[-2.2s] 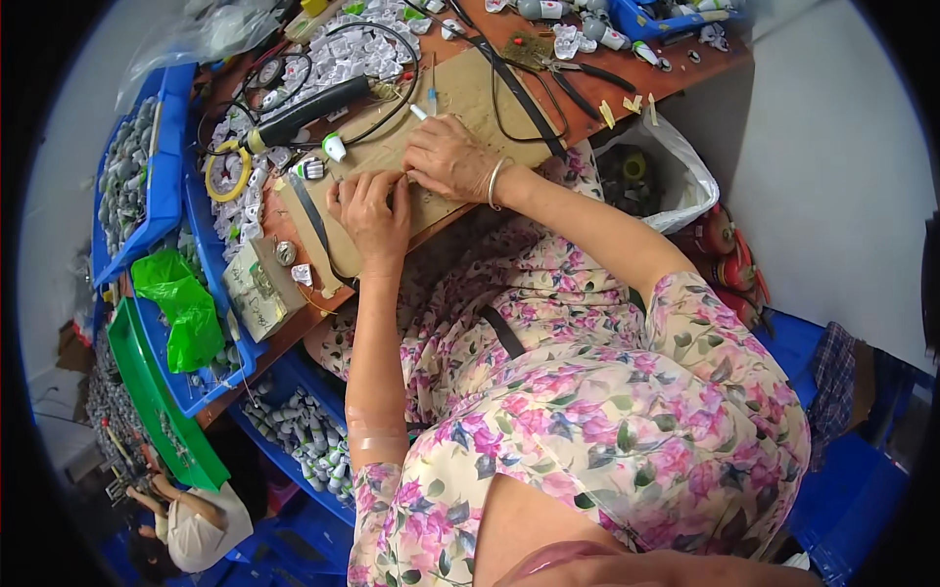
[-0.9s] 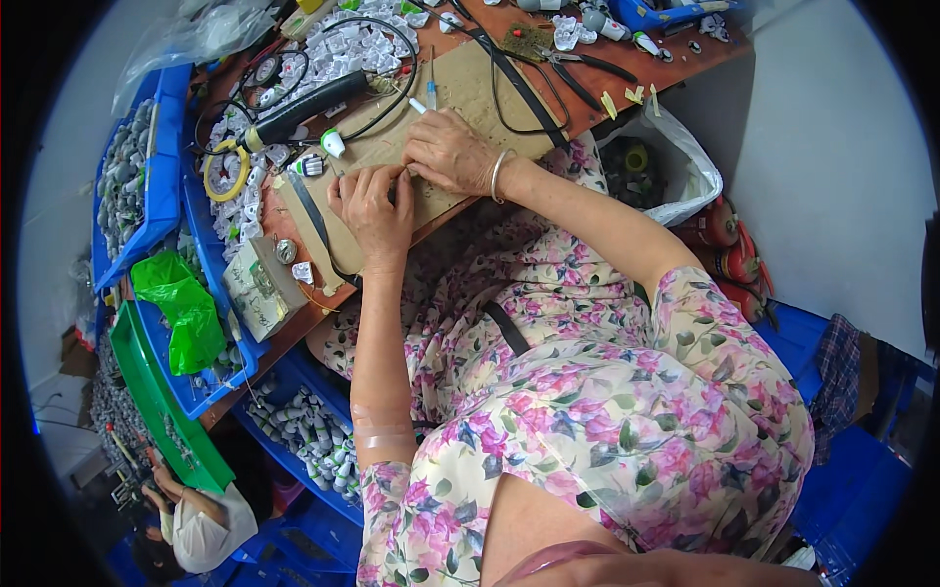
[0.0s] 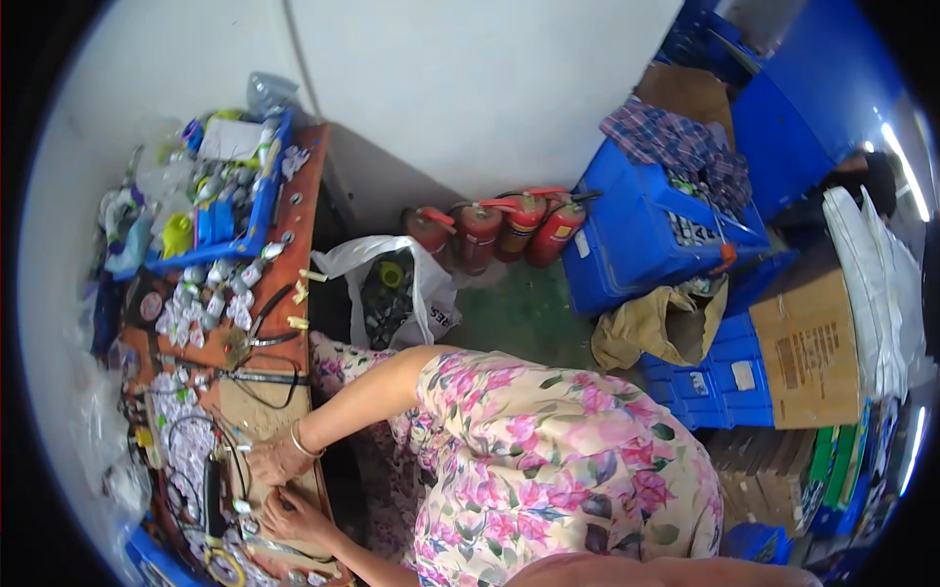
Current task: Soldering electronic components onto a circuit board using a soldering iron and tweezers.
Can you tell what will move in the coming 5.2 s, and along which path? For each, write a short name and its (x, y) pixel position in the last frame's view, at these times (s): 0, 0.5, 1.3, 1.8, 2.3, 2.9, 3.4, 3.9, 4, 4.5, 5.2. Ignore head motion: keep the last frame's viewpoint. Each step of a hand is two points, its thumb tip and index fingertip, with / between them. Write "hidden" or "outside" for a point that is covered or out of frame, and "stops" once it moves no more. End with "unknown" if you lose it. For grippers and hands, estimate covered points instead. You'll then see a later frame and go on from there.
right hand: (282, 480)/(276, 475) (272, 491)/(268, 482) (281, 502)/(271, 494) (269, 469)/(267, 457) (287, 486)/(280, 476) (270, 482)/(264, 473) (272, 489)/(266, 479) (271, 489)/(267, 479) (272, 488)/(267, 479) (278, 474)/(272, 469) (287, 481)/(281, 476)

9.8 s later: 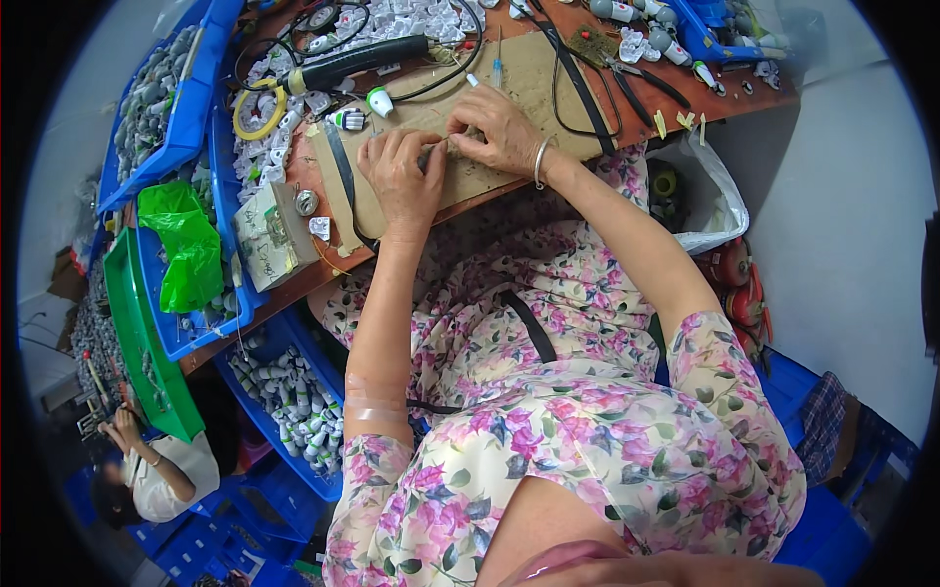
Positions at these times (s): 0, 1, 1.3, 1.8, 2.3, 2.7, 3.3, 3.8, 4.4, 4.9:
left hand: (442, 144)/(436, 142) (421, 127)/(410, 125) (421, 129)/(407, 129) (404, 133)/(396, 130) (450, 146)/(447, 143) stops
right hand: (455, 139)/(461, 128) (416, 133)/(420, 128) (414, 136)/(417, 126) (404, 134)/(413, 127) (462, 145)/(466, 135) (457, 139)/(462, 128) stops

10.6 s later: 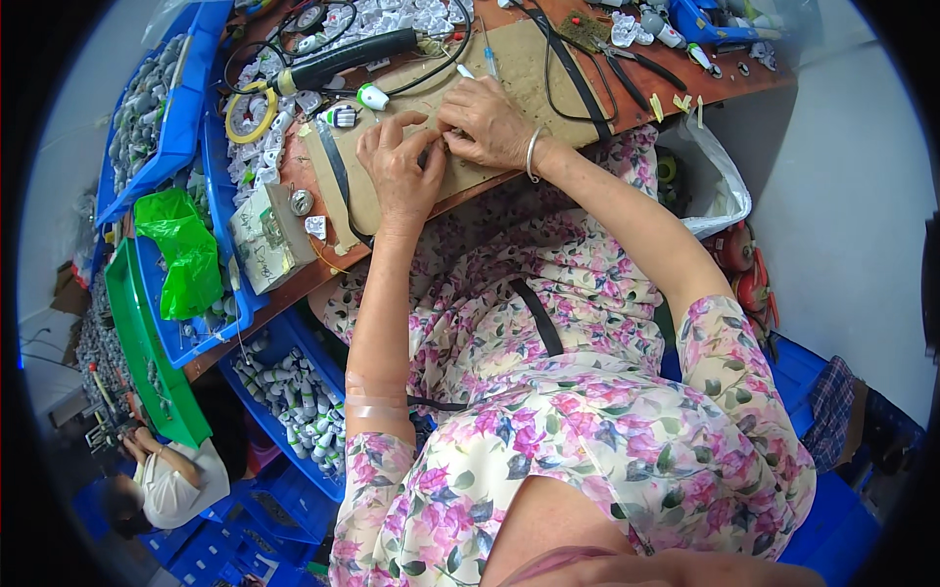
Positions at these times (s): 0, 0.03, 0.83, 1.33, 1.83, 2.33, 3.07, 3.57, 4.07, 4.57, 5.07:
right hand: (446, 135)/(449, 125) (446, 135)/(449, 125) (480, 207)/(488, 206) (465, 127)/(460, 118) (457, 138)/(461, 127) (454, 134)/(459, 127) (629, 369)/(569, 300) (160, 574)/(198, 130) (642, 76)/(545, 15) (450, 130)/(444, 121) (444, 132)/(446, 123)

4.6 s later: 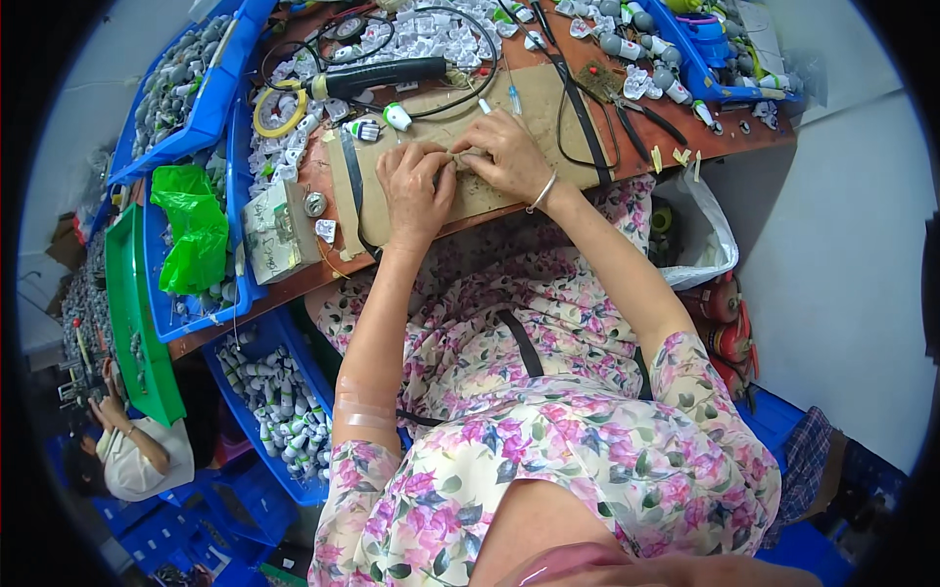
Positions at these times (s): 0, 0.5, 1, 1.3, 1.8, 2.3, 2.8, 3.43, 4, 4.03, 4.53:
small dark grey plastic part: (439, 175) (438, 178) (436, 180) (435, 180) (441, 179) (404, 170) (435, 180) stops
left hand: (451, 165)/(449, 159) (451, 164)/(447, 157) (452, 164)/(448, 158) (451, 164)/(449, 159) (452, 166)/(448, 160) (433, 152)/(426, 147) (452, 166)/(448, 161) stops
right hand: (464, 158)/(460, 149) (459, 159)/(462, 151) (460, 161)/(464, 152) (462, 160)/(465, 152) (459, 161)/(463, 154) (424, 152)/(424, 149) (462, 158)/(463, 153) (460, 163)/(462, 156) (457, 166)/(464, 156) (457, 166)/(464, 156) (479, 147)/(482, 140)

